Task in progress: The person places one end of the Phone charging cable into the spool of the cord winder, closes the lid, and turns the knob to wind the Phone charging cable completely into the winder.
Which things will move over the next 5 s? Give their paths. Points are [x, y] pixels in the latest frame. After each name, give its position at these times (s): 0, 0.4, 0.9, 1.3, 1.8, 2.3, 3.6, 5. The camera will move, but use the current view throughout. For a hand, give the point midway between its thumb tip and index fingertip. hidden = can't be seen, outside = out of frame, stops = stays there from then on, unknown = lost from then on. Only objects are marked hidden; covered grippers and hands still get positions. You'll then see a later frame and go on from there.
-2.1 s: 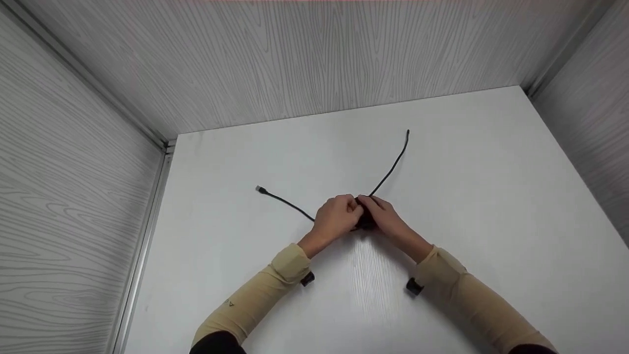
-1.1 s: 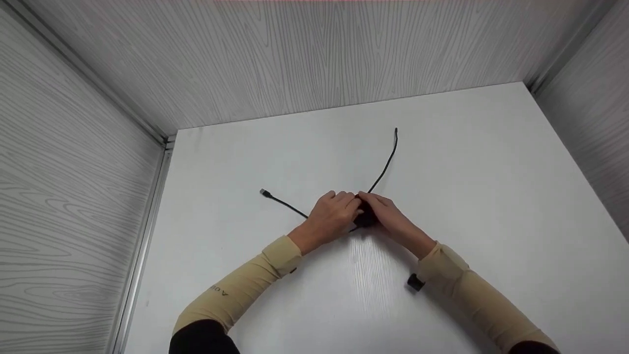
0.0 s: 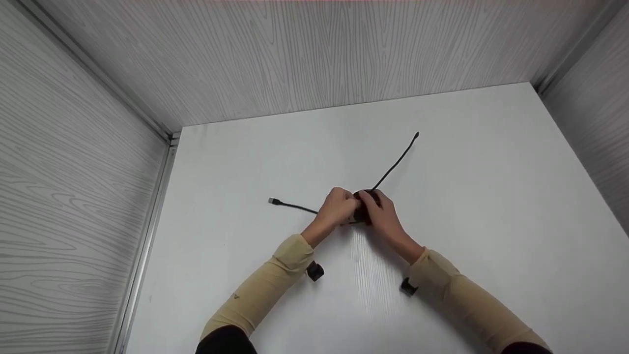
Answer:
left hand: [347, 203] [356, 202] stops

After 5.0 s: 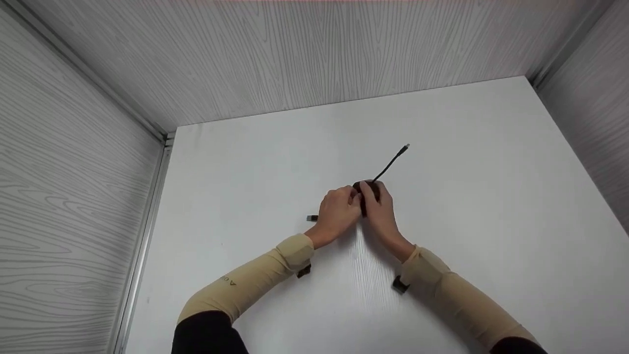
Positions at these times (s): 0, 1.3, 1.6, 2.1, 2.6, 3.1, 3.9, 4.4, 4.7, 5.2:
black round cord winder: [365, 198] [364, 210] [364, 213] [366, 204] [368, 202] [366, 205] [368, 213] stops
black phone charging cable: [376, 178] [372, 187] [370, 189] [375, 182] [375, 181] [375, 183] [373, 188] [367, 191] stops
right hand: [357, 179] [358, 187] [355, 190] [358, 184] [358, 182] [359, 184] [355, 190] stops

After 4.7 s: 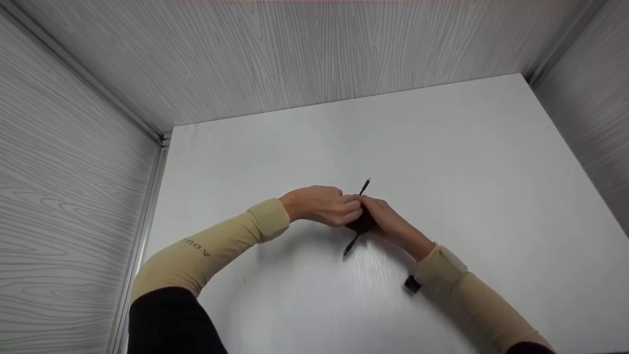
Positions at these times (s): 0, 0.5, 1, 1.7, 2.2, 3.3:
black round cord winder: [362, 217] [364, 214] [364, 213] [363, 208] [362, 205] [346, 195]
black phone charging cable: [362, 192] [365, 190] [366, 190] [372, 187] [374, 188] [358, 185]
left hand: [346, 204] [351, 203] [352, 205] [349, 194] [363, 197] [344, 186]
right hand: [347, 195] [350, 193] [351, 194] [354, 188] [356, 186] [357, 203]

